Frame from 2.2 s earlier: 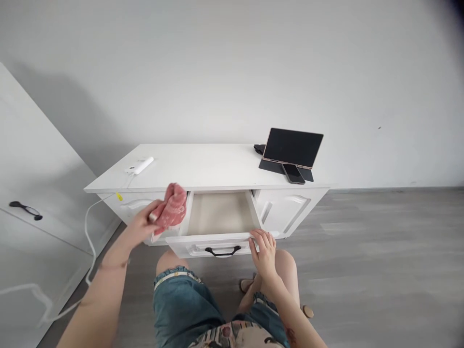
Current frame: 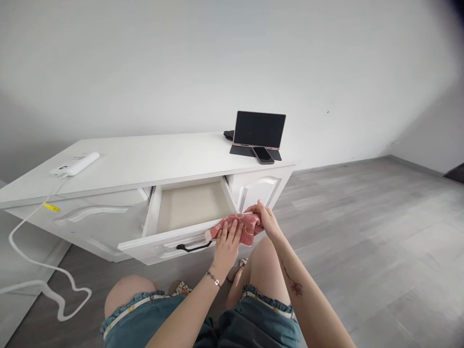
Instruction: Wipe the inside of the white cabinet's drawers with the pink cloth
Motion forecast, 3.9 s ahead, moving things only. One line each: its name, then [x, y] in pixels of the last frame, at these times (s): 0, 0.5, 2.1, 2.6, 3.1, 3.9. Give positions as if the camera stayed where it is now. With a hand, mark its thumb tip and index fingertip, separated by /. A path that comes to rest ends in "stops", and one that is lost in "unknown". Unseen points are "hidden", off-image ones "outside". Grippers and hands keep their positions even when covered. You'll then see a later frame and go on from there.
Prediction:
pink cloth: [236, 228] [246, 232] [168, 257] [190, 257] [233, 245] [230, 238]
left hand: [233, 240]/[242, 224] [239, 242]/[250, 228] [179, 263]/[164, 255] [208, 252]/[210, 249] [242, 261]/[239, 241] [224, 249]/[233, 233]
right hand: [259, 199]/[246, 214] [247, 204]/[247, 215] stops

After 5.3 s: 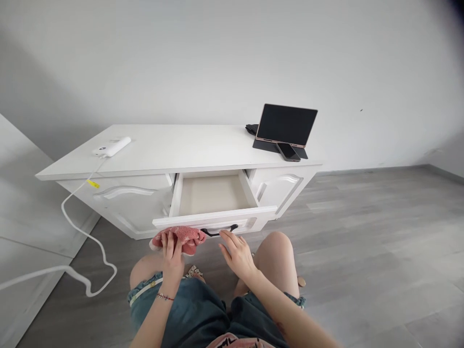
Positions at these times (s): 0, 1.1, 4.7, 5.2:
pink cloth: [179, 239] [209, 259] [198, 267] [214, 221]
white drawer with black handle: [217, 221] [212, 200] [210, 182] [210, 182]
white drawer with black handle: hidden [212, 219] [220, 243] [216, 245]
left hand: [177, 250]/[183, 234] [212, 262]/[209, 259] [192, 274]/[188, 257] [218, 221]/[217, 220]
right hand: [223, 244]/[218, 234] [215, 212]/[214, 211] [224, 262]/[220, 252] [226, 257]/[220, 253]

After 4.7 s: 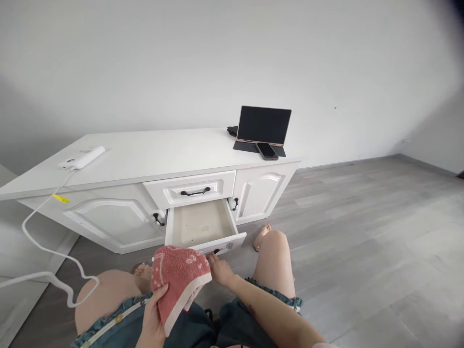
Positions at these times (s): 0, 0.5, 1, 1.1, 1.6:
pink cloth: [179, 277] [197, 227] [214, 229] stops
left hand: [171, 286]/[169, 268] [201, 226]/[201, 225] unknown

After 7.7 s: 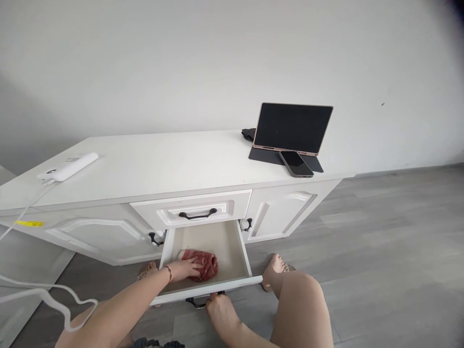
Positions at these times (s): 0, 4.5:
pink cloth: [199, 264] [202, 294]
left hand: [192, 276]/[201, 279] [200, 314]/[212, 293]
right hand: [212, 309]/[210, 310] [216, 330]/[209, 301]

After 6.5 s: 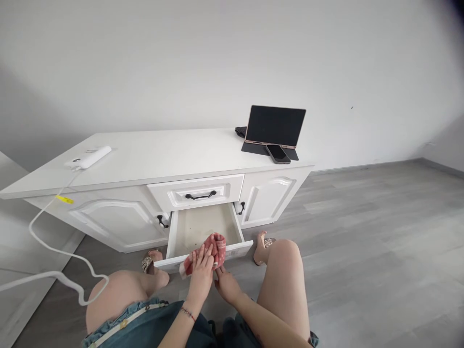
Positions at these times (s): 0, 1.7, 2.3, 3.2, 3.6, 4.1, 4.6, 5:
pink cloth: [207, 252] hidden [189, 267] [216, 256] [231, 254] [239, 254] [231, 257] [210, 262]
right hand: [217, 283]/[211, 265] [218, 278]/[210, 263] [218, 278]/[210, 263] [218, 281]/[214, 263] [258, 255]/[257, 251] [248, 238]/[243, 240] stops

